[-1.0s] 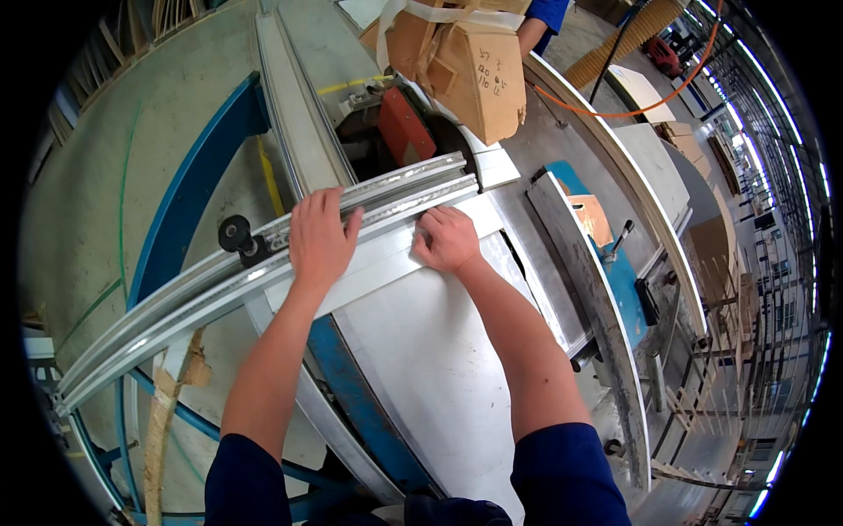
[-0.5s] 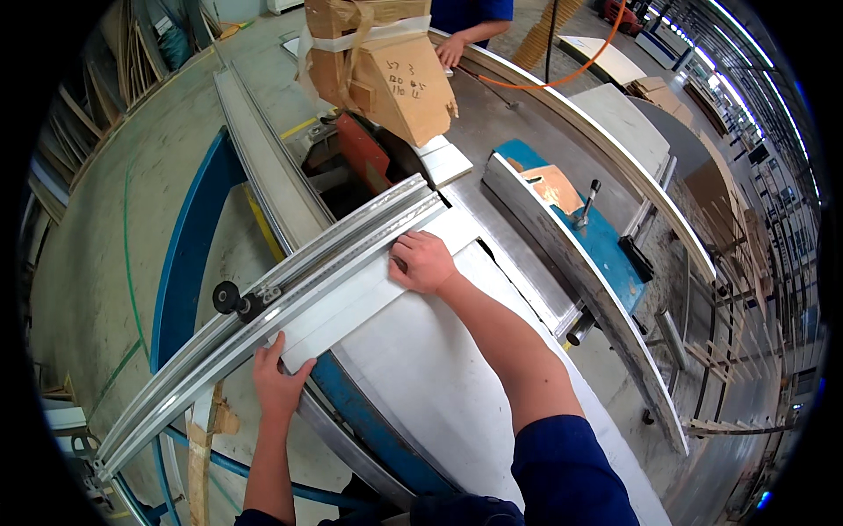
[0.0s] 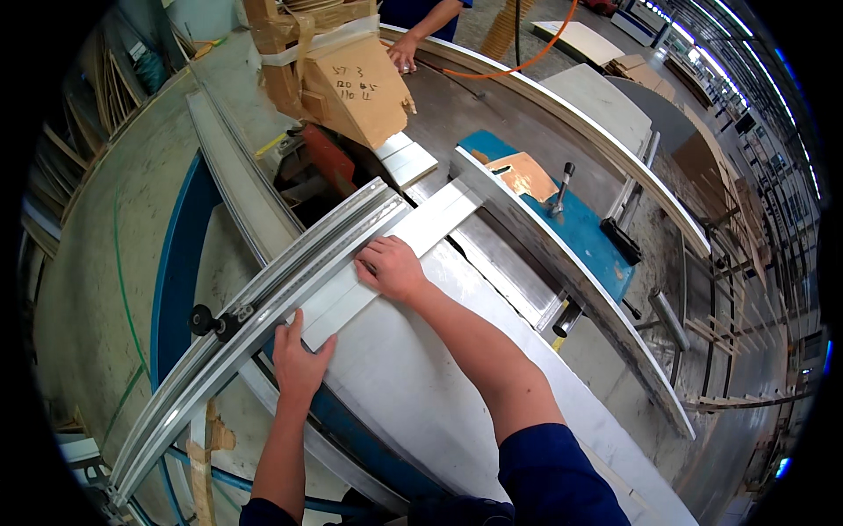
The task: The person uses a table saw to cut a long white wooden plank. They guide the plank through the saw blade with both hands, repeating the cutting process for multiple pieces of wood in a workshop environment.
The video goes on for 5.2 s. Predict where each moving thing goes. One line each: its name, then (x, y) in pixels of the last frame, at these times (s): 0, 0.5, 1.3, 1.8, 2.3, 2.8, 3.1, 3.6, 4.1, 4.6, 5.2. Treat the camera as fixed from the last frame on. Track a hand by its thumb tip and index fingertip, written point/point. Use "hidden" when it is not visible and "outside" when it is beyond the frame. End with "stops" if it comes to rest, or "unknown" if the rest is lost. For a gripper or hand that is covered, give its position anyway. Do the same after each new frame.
white wooden planks: (389, 260) (389, 261) (381, 257) (365, 239) (327, 235) (333, 242) (348, 259) (359, 279) (408, 246) stops
sliding saw table with aluminium crosscut fence: (270, 302) (270, 302) (271, 288) (261, 268) (243, 252) (245, 266) (255, 286) (266, 307) (275, 296) stops
left hand: (330, 342)/(298, 311) (329, 342)/(303, 313) (322, 251)/(287, 248) (305, 231)/(272, 230) (291, 211)/(258, 214) (297, 214)/(265, 212) (308, 232)/(277, 227) (326, 350)/(305, 322) (370, 309)/(347, 281) (372, 305)/(356, 277) (328, 233)/(303, 241)
right hand: (359, 266)/(362, 263) (362, 265)/(372, 262) (358, 259)/(368, 257) (340, 241)/(350, 237) (324, 221)/(332, 216) (335, 223)/(342, 220) (351, 239)/(358, 236) (368, 263)/(376, 261) (366, 262)/(372, 260) (371, 259)/(379, 257) (370, 261)/(382, 259)

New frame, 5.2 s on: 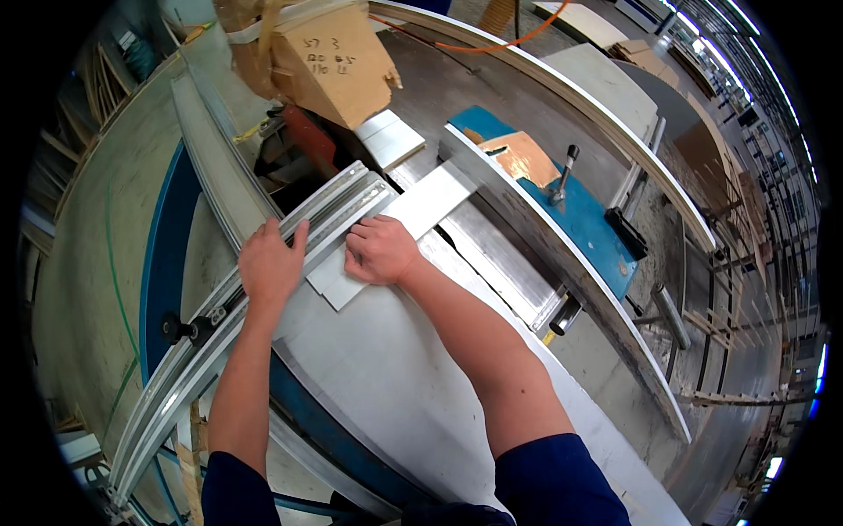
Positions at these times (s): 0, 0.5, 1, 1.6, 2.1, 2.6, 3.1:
white wooden planks: (395, 231) (383, 220) (362, 203) (324, 201) (344, 224) (374, 248) (410, 219)
sliding saw table with aluminium crosscut fence: (253, 287) (241, 275) (231, 255) (215, 246) (223, 271) (235, 303) (251, 296)
left hand: (302, 224)/(277, 233) (295, 210)/(269, 224) (278, 189)/(255, 198) (265, 175)/(246, 187) (282, 197)/(261, 203) (353, 308)/(333, 276) (382, 274)/(370, 246)
right hand: (349, 253)/(362, 251) (339, 241)/(351, 238) (319, 219)/(331, 216) (309, 201)/(316, 196) (333, 222)/(339, 218) (355, 251)/(363, 246) (371, 255)/(379, 256)

